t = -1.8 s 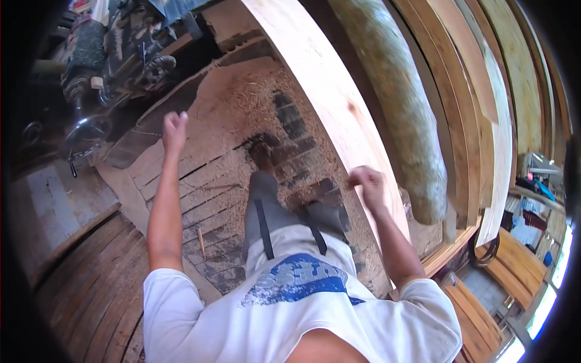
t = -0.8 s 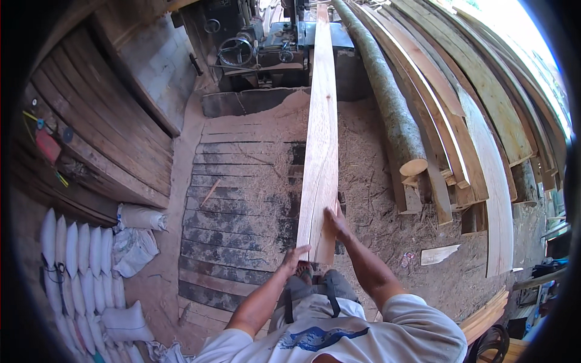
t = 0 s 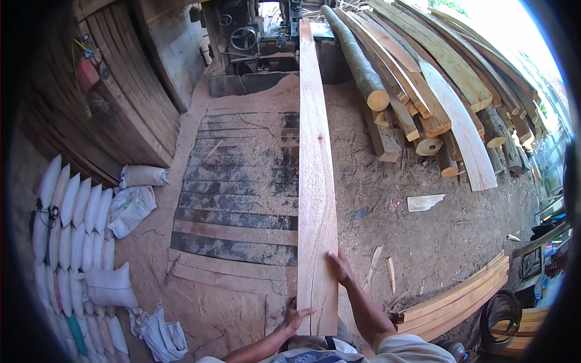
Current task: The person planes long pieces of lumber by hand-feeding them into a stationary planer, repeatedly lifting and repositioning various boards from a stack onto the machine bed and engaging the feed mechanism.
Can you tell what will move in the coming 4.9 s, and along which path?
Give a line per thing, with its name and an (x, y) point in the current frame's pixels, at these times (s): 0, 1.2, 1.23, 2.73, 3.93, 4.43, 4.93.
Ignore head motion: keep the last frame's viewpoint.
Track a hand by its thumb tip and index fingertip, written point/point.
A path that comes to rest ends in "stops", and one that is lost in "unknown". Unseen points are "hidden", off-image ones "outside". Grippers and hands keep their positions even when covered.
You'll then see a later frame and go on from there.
long pale sawn plank: (316, 168) (285, 249) (285, 244) (287, 57) (289, 21) (292, 10) (292, 10)
left hand: (315, 311)/(312, 301) outside outside (295, 146)/(291, 153) (296, 48)/(295, 53) (299, 60)/(295, 64) (281, 81)/(276, 86)
right hand: (329, 254)/(332, 243) (301, 315)/(303, 302) (301, 310)/(303, 298) (305, 98)/(306, 100) (305, 55)/(306, 56) (303, 53)/(302, 56) (318, 66)/(320, 70)

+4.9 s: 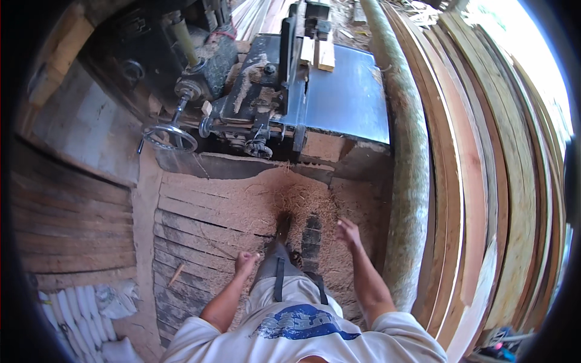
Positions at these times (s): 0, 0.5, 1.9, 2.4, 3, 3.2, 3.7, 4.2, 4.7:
long pale sawn plank: (325, 53) (322, 123) outside outside hidden outside stops
left hand: (257, 256)/(249, 257) (241, 301)/(235, 299) outside outside outside outside outside outside outside
right hand: (337, 222)/(338, 218) (321, 192)/(336, 185) outside outside outside outside outside outside outside

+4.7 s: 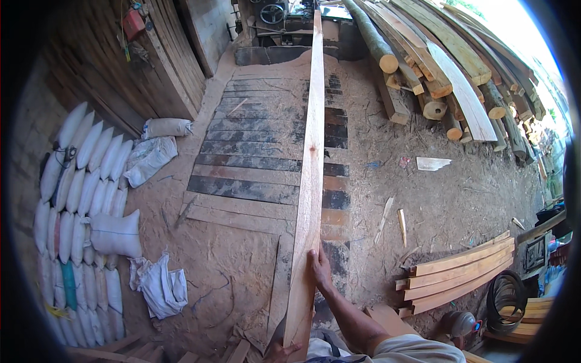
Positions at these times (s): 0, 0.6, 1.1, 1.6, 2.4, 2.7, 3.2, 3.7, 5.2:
long pale sawn plank: (312, 168) (312, 164) (312, 116) (317, 80) (318, 40) (318, 33) (318, 23) (320, 18) hidden
left hand: (293, 342)/(286, 327) (302, 332)/(298, 323) (304, 268)/(299, 265) (313, 190)/(309, 197) (322, 78)/(316, 82) (322, 60)/(320, 67) (321, 36)/(320, 41) (317, 21)/(317, 27) (311, 49)/(306, 52)
right hand: (312, 250)/(319, 238) (314, 233)/(315, 224) (314, 168)/(318, 164) (319, 115)/(320, 115) (321, 54)/(322, 56) (322, 45)/(323, 47) (324, 35)/(324, 36) (324, 26)/(324, 28) (338, 67)/(337, 70)

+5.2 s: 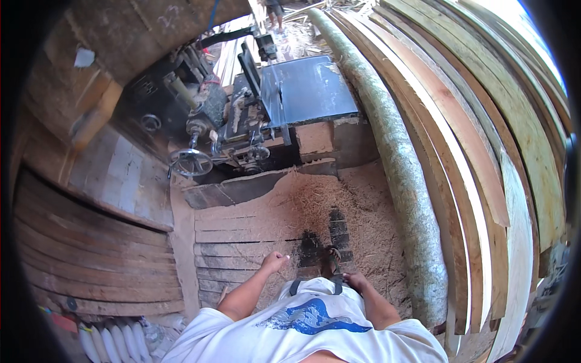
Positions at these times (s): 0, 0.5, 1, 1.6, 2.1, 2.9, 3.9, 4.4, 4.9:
thick wide slab with bark edge: (445, 150) (445, 150) (445, 150) (445, 150) (445, 150) (454, 173) (399, 189) (362, 199) (352, 220)
left hand: (289, 259)/(281, 261) (287, 335)/(286, 340) (271, 310)/(270, 314) (355, 304)/(349, 303) unknown
right hand: (343, 273)/(341, 273) (360, 310)/(362, 308) (376, 318)/(373, 321) (483, 319)/(473, 321) (478, 316)/(468, 319) (475, 313)/(473, 316) (416, 355)/(412, 358) (384, 361)/(377, 353) outside

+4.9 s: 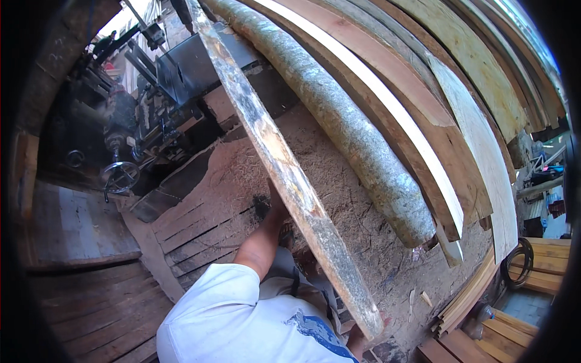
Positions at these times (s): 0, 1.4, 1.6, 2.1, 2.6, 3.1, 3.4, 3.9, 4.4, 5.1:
thick wide slab with bark edge: (280, 163) (295, 178) (274, 181) (274, 175) (273, 169) (258, 147) (256, 114) outside stops
left hand: (267, 178)/(290, 168) (375, 301)/(337, 274) (361, 302)/(321, 284) (371, 303)/(329, 302) (376, 314)/(353, 304) (373, 297)/(363, 282) (345, 196)/(317, 178) (331, 282)/(326, 285) (318, 300)/(314, 299) (338, 337)/(341, 322)
right hand: (388, 317)/(375, 312) (359, 265)/(343, 266) (348, 273)/(331, 277) (361, 269)/(349, 256) (360, 241)/(347, 256) (340, 242)/(317, 258) (353, 206)/(339, 213) (413, 259)/(411, 265) (451, 204)/(449, 209) (444, 204)/(446, 209)

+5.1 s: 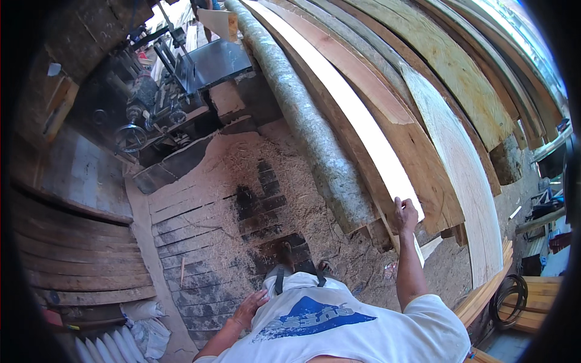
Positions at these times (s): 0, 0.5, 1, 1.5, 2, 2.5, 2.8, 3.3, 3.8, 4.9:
thick wide slab with bark edge: (216, 23) (216, 23) (216, 23) (216, 23) (216, 23) (216, 23) (216, 23) (216, 23) (216, 23) (208, 55)
thin tapered bark-backed offcut: (463, 168) (463, 168) (463, 168) (468, 180) (458, 194) (434, 202) (428, 142) (345, 50) stops
left hand: (264, 316)/(268, 299) (245, 298)/(249, 289) (253, 274)/(259, 266) (302, 251)/(296, 241) (443, 216)/(439, 229) (446, 196)/(449, 210) (409, 132)/(426, 140) (259, 248)/(262, 252) (237, 234)/(240, 237) (213, 148)/(228, 156)
right hand: (397, 199)/(402, 207) (400, 199)/(404, 209) (394, 200)/(397, 211) (482, 276)/(476, 281) (495, 294)/(493, 301) (478, 304)/(472, 300) (483, 235)/(475, 226) (361, 168)/(364, 163) (351, 193)/(356, 189) (217, 66)/(240, 48)

